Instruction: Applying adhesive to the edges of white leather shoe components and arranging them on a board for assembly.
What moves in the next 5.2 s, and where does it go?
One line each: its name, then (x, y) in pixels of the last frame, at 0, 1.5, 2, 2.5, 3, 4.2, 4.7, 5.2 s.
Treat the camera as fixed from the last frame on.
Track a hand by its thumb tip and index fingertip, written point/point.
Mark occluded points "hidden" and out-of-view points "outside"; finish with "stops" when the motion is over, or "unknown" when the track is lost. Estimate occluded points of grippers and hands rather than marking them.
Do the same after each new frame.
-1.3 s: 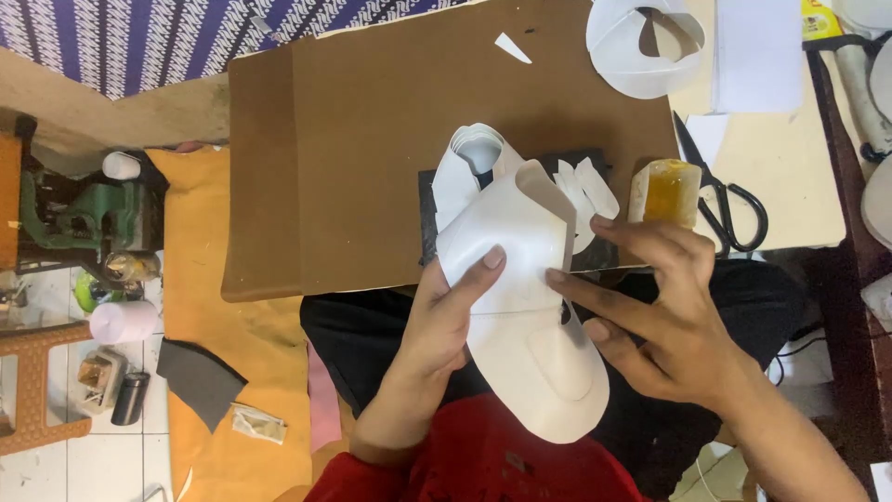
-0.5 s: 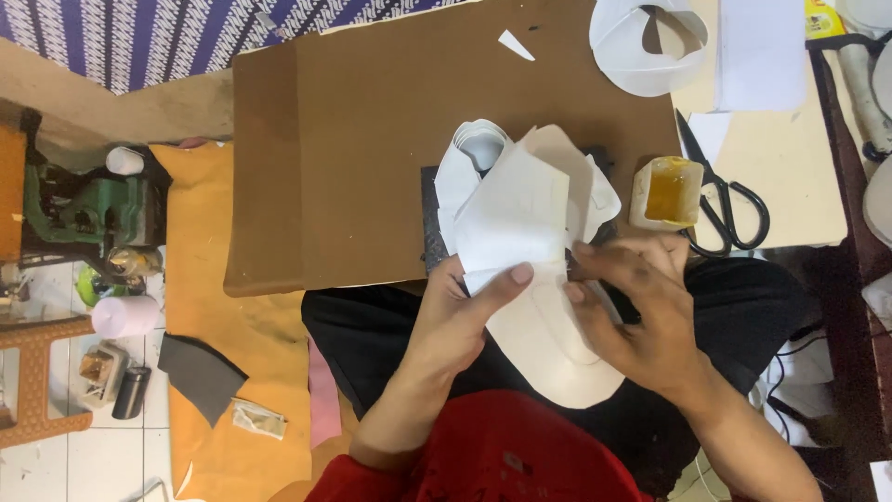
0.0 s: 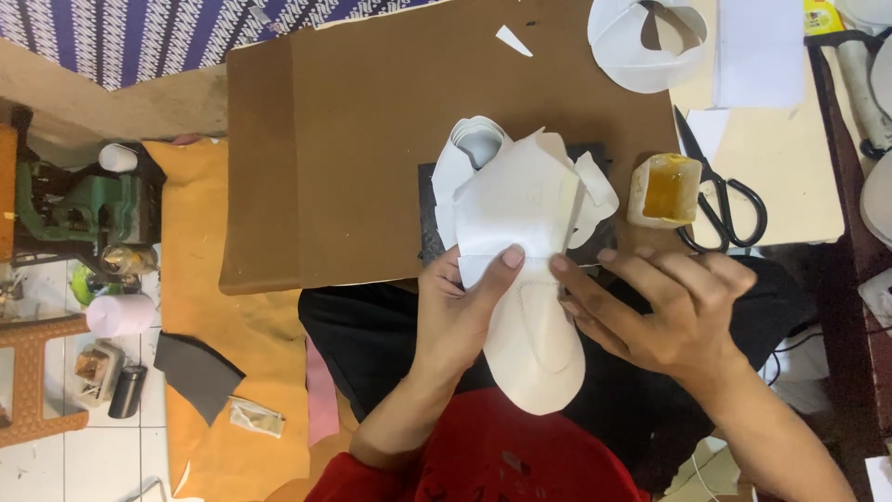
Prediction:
white leather shoe upper: (520, 265) (511, 223) (508, 219) (506, 228) (520, 233) (508, 238) (520, 235) (524, 253)
left hand: (513, 259)/(518, 248) (503, 292)/(499, 252) (450, 248)/(470, 209) (455, 259)/(473, 220) (480, 274)/(494, 229) (454, 227)/(494, 198) (516, 278)/(523, 278) (509, 267)/(515, 258)
right hand: (567, 283)/(568, 264) (538, 262)/(559, 241) (647, 201)/(674, 196) (676, 215)/(701, 209) (619, 297)/(596, 235) (561, 304)/(549, 262) (563, 289)/(561, 253) (600, 295)/(563, 270)

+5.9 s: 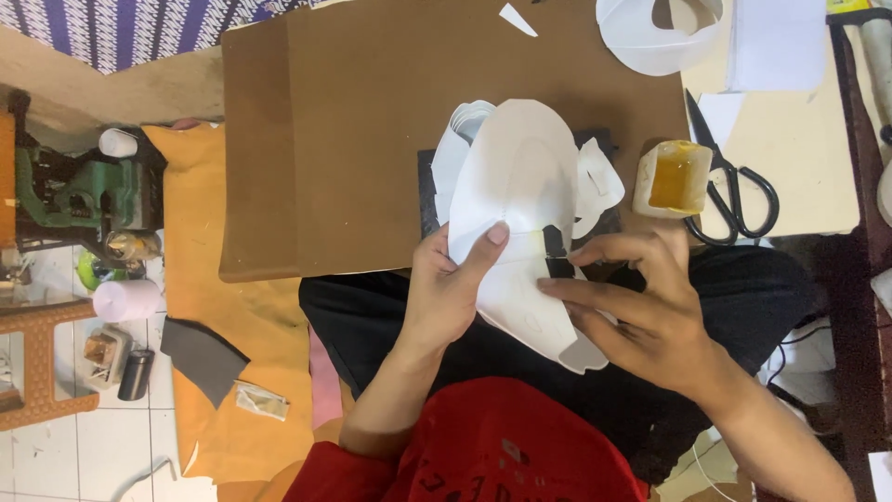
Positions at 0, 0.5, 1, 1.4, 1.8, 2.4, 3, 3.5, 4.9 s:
white leather shoe upper: (519, 234) (515, 231) (503, 133) (520, 16) (532, 1) (540, 10) stops
white leather shoe upper: (453, 160) (453, 160) (453, 160) (453, 160) (453, 160) (453, 160) (489, 160) (498, 174) (493, 281)
left hand: (494, 236)/(505, 228) (482, 220)/(493, 208) (447, 131)/(448, 103) outside (484, 24)/(481, 35) (485, 41)/(480, 47) (471, 173)/(428, 175) (453, 174)/(431, 181) (494, 258)/(509, 232)
right hand: (571, 311)/(550, 292) (565, 329)/(563, 324) (597, 176)/(602, 122) (599, 15)/outside (586, 20)/outside (561, 75)/(606, 4) (641, 182)/(684, 150) (647, 195)/(676, 189) (595, 276)/(578, 245)

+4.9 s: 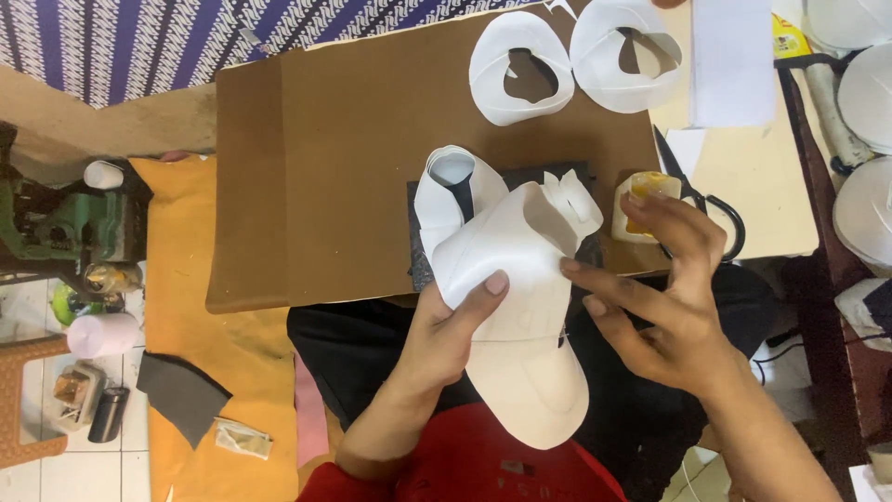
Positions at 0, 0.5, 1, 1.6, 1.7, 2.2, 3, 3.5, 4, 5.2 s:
white leather shoe upper: (513, 310) (514, 309) (516, 306) (514, 300) (521, 297) (518, 286) (527, 285) (522, 292) (543, 228) (517, 247)
left hand: (493, 286)/(504, 260) (497, 284)/(507, 261) (496, 277)/(507, 250) (478, 240)/(490, 220) (473, 235)/(496, 217) (515, 272)/(513, 252) (512, 262)/(515, 250) (505, 254)/(511, 245) (483, 280)/(507, 242) (446, 236)/(508, 206)
right hand: (587, 301)/(571, 273) (602, 279)/(582, 256) (603, 314)/(572, 285) (574, 338)/(560, 288) (564, 323)/(566, 269) (561, 293)/(550, 258) (558, 302)/(552, 257) (574, 325)/(562, 292) (552, 266)/(587, 216) (561, 290)/(580, 243)

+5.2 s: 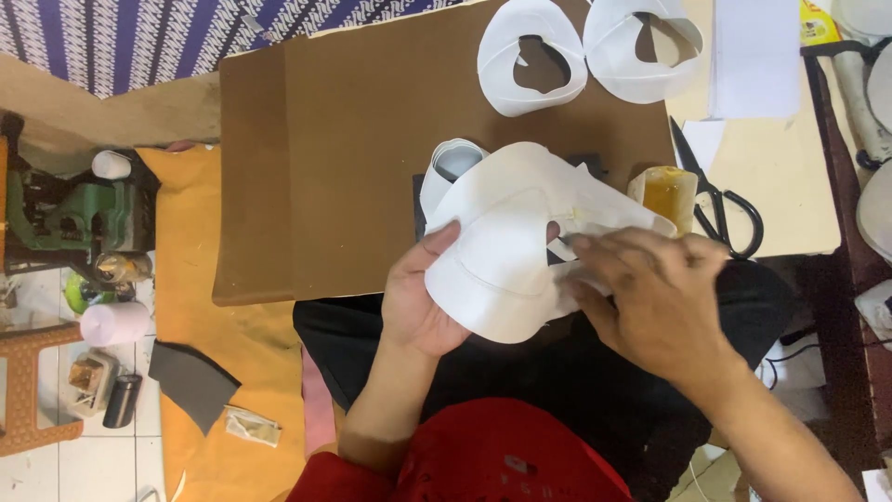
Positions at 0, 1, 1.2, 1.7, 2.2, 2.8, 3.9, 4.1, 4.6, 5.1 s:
white leather shoe upper: (519, 240) (509, 232) (511, 234) (502, 220) (522, 226) (519, 226) (526, 259) (538, 241) (530, 247) (511, 241)
left hand: (446, 228)/(510, 198) (469, 253)/(485, 219) (470, 261)/(487, 220) (467, 260)/(488, 221) (489, 271)/(519, 234) (487, 267)/(520, 231) (519, 284)/(521, 280) (524, 282)/(524, 275) (514, 262)/(519, 258) (498, 244)/(501, 242)
right hand: (564, 283)/(583, 235) (640, 215)/(656, 216) (642, 212)/(655, 206) (656, 226)/(678, 215) (616, 292)/(586, 232) (561, 304)/(545, 249) (596, 268)/(569, 255) (584, 275)/(565, 249) (576, 302)/(560, 286) (576, 318)/(567, 322)

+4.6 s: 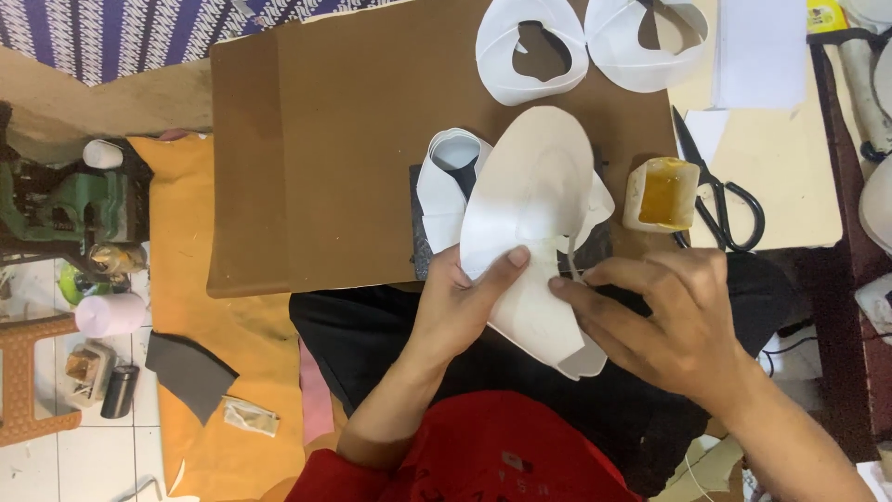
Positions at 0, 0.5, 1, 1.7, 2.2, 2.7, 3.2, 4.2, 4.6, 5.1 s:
white leather shoe upper: (532, 244) (513, 238) (446, 182) (412, 24) (417, 33) (431, 58) stops
white leather shoe upper: (446, 190) (446, 190) (446, 190) (446, 190) (446, 190) (446, 190) (465, 195) (665, 220) hidden (495, 316)
left hand: (517, 260)/(522, 255) (500, 241)/(503, 239) (392, 179)/(414, 170) (364, 30)/(365, 29) (370, 44)/(367, 52) (356, 75)/(353, 71) (463, 199)/(413, 193) (390, 168)/(422, 137) (440, 210)/(468, 194) (503, 283)/(512, 258)
right hand: (579, 301)/(563, 285) (579, 318)/(570, 322) (577, 198)/(573, 137) (469, 14)/outside (470, 20)/outside (500, 8)/outside (629, 218)/(671, 184) (666, 222)/(690, 219) (669, 232)/(697, 234) (585, 303)/(571, 271)

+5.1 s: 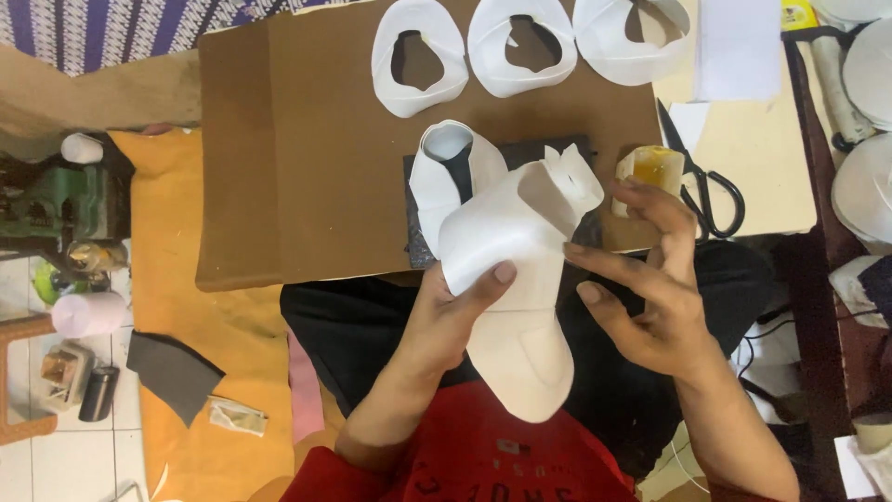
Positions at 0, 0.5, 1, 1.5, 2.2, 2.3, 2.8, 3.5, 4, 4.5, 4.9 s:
white leather shoe upper: (511, 289) (513, 300) (517, 295) (514, 300) (522, 290) (526, 280) (517, 286) (498, 236) (490, 243) (490, 240) (494, 222)
left hand: (502, 273)/(509, 250) (501, 278)/(510, 249) (503, 268)/(511, 240) (489, 244)/(490, 229) (473, 219)/(502, 207) (481, 243)/(524, 222) (506, 272)/(515, 262) (486, 301)/(482, 247) (452, 267)/(485, 225) (447, 253)/(483, 216) (448, 259)/(480, 213)
right hand: (582, 292)/(568, 260) (605, 262)/(577, 242) (596, 285)/(559, 258) (578, 308)/(552, 291) (568, 303)/(574, 259) (570, 281)/(592, 236) (556, 278)/(548, 258) (542, 276)/(559, 235) (536, 273)/(539, 231) (548, 315)/(541, 278) (551, 297)/(568, 256)

